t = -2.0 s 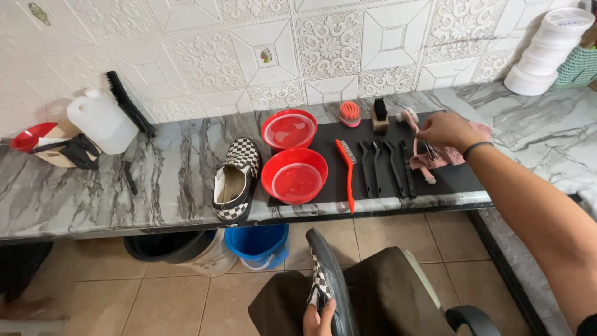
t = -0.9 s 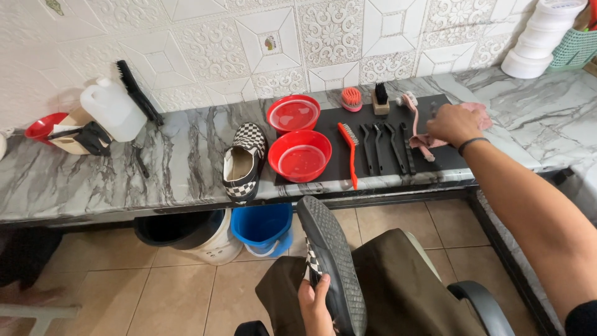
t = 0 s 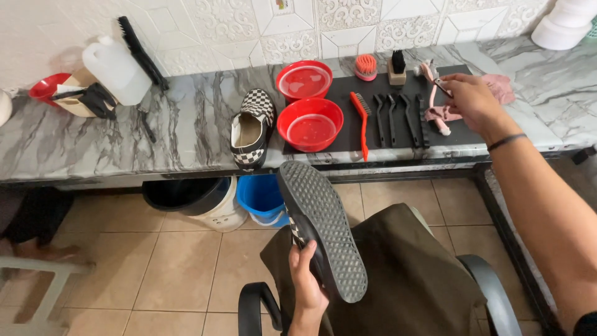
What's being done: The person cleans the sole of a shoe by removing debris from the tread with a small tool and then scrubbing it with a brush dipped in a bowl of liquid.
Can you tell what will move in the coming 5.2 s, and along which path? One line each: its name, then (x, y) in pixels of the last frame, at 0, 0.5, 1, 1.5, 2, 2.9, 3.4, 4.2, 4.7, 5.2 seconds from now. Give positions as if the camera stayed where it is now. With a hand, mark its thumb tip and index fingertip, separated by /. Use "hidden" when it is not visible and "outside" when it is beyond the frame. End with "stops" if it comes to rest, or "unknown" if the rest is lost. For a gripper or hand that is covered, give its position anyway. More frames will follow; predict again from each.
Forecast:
checkered slip-on shoe: (322, 231) (328, 238) (326, 234) (327, 231) (323, 229) (336, 233) (346, 240) (358, 238) stops
small metal pick tool: (443, 89) (406, 241) (373, 273) (364, 277) (365, 276) (370, 275) (391, 258) (401, 255) stops
left hand: (312, 243)/(313, 230) (319, 260)/(322, 239) (328, 263)/(321, 242) (333, 263)/(330, 247) (332, 265)/(325, 252) (340, 264)/(338, 251) (340, 268)/(337, 246) (368, 276)/(359, 274) (364, 275)/(356, 276) (368, 277)/(361, 279)
right hand: (447, 85)/(436, 83) (415, 247)/(412, 256) (379, 279)/(378, 285) (368, 283)/(389, 303) (368, 281)/(391, 303) (374, 286)/(388, 302) (394, 268)/(399, 281) (406, 261)/(423, 286) (403, 258)/(417, 280) (403, 262)/(409, 273)

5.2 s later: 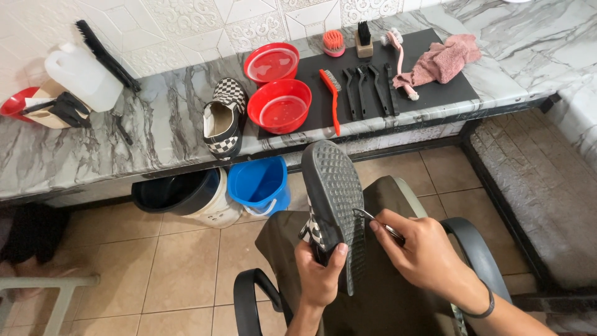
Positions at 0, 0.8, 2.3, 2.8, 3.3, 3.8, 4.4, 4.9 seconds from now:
checkered slip-on shoe: (333, 211) (346, 221) (338, 213) (338, 213) (338, 213) (336, 213) (340, 220) (344, 224)
left hand: (344, 244)/(339, 248) (344, 251)/(346, 239) (343, 236)/(341, 239) (343, 235)/(342, 241) (341, 236)/(339, 240) (340, 235)/(340, 234) (334, 237)/(336, 227) (331, 235)/(333, 232)
right hand: (376, 226)/(384, 237) (393, 226)/(404, 249) (380, 221)/(387, 231) (379, 219)/(387, 229) (378, 220)/(388, 230) (377, 219)/(388, 228) (373, 223)/(383, 232) (373, 221)/(386, 232)

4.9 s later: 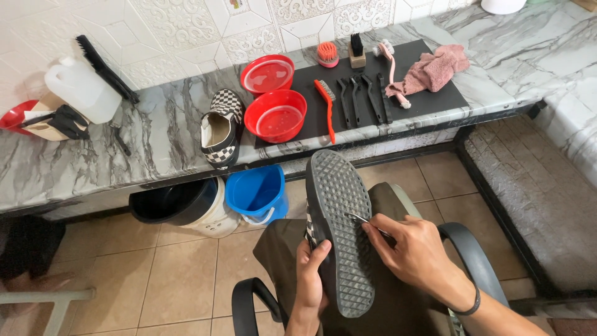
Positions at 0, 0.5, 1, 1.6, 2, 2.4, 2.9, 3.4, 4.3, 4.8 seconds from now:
small metal pick tool: (368, 224) (376, 211) (377, 216) (377, 218) (392, 202) (383, 215) stops
left hand: (328, 241)/(330, 239) (314, 240)/(321, 228) (325, 244)/(322, 241) (330, 243)/(334, 238) (333, 240)/(338, 234) (329, 241)/(330, 238) (328, 239)/(328, 236) (329, 240)/(330, 237) (326, 241)/(326, 238) (327, 241)/(329, 233)
right hand: (368, 226)/(381, 237) (385, 220)/(385, 225) (379, 222)/(378, 222) (378, 221)/(376, 218) (394, 206)/(392, 203) (382, 219)/(379, 214) (380, 219)/(378, 213) (381, 219)/(379, 214) stops

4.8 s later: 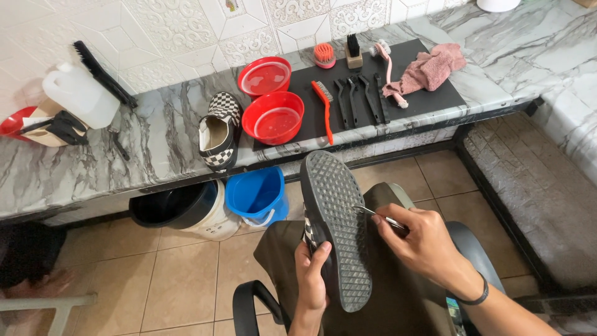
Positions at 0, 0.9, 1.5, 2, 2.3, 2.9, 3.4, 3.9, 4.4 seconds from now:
checkered slip-on shoe: (336, 228) (341, 230) (348, 230) (347, 231) stops
small metal pick tool: (382, 217) (390, 210) (386, 208) (384, 209) (395, 201) (390, 205) (383, 220) (387, 214) (383, 215)
left hand: (327, 243)/(328, 235) (327, 244)/(333, 237) (345, 247)/(348, 251) (343, 245)/(342, 255) (344, 245)/(345, 252) (344, 244)/(345, 250) (343, 244)/(345, 247) (347, 240)/(347, 245) (347, 239)/(341, 253)
right hand: (378, 221)/(378, 219) (385, 213)/(385, 213) (384, 212)/(385, 210) (383, 213)/(383, 209) (391, 204)/(391, 205) (385, 208)/(384, 207) (378, 222)/(377, 220) (385, 217)/(385, 215) (382, 218)/(380, 216)

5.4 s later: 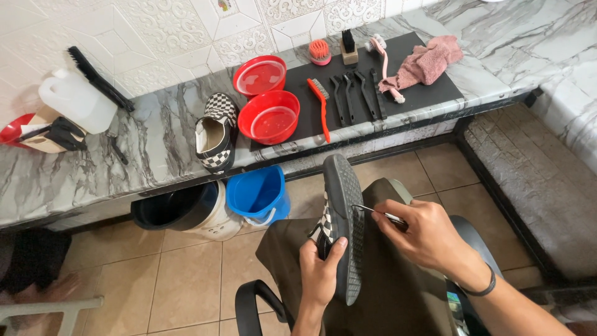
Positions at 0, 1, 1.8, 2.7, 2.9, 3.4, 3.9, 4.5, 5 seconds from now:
checkered slip-on shoe: (340, 226) (344, 226) (341, 226) (338, 228) (323, 225) (301, 226) (298, 225) (265, 233) (262, 235)
small metal pick tool: (381, 214) (385, 211) (384, 209) (388, 203) (384, 214) (355, 246) (364, 236) (354, 256) (356, 258)
left hand: (343, 238)/(343, 244) (345, 238)/(341, 251) (343, 238)/(340, 251) (327, 242)/(334, 242) (306, 243)/(312, 228) (297, 245)/(298, 228) (297, 247)/(296, 228) (265, 255)/(263, 229) (265, 257)/(262, 232)
right hand: (378, 218)/(378, 216) (380, 213)/(379, 215) (381, 213)/(385, 216) (385, 209)/(387, 210) (383, 215)/(386, 216) (353, 251)/(356, 250) (364, 238)/(366, 242) (351, 263)/(360, 263) (354, 264)/(359, 265)

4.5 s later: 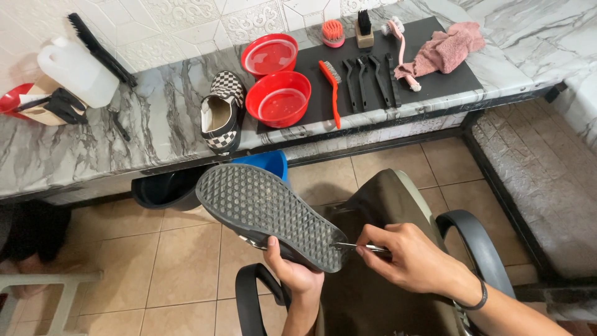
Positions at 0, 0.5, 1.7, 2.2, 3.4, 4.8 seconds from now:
checkered slip-on shoe: (271, 218) (267, 220) (279, 213) (264, 212) (252, 221) (251, 219)
small metal pick tool: (362, 246) (364, 248) (373, 244) (377, 244) (361, 251) (354, 273)
left hand: (271, 240)/(268, 214) (270, 242)/(267, 216) (286, 233)/(281, 220) (271, 232)/(269, 220) (257, 247)/(251, 221) (259, 244)/(252, 223)
right hand: (359, 253)/(367, 253) (362, 254)/(366, 255) (368, 250)/(375, 252) (374, 248)/(378, 252) (359, 255)/(364, 256) (354, 277)/(365, 285)

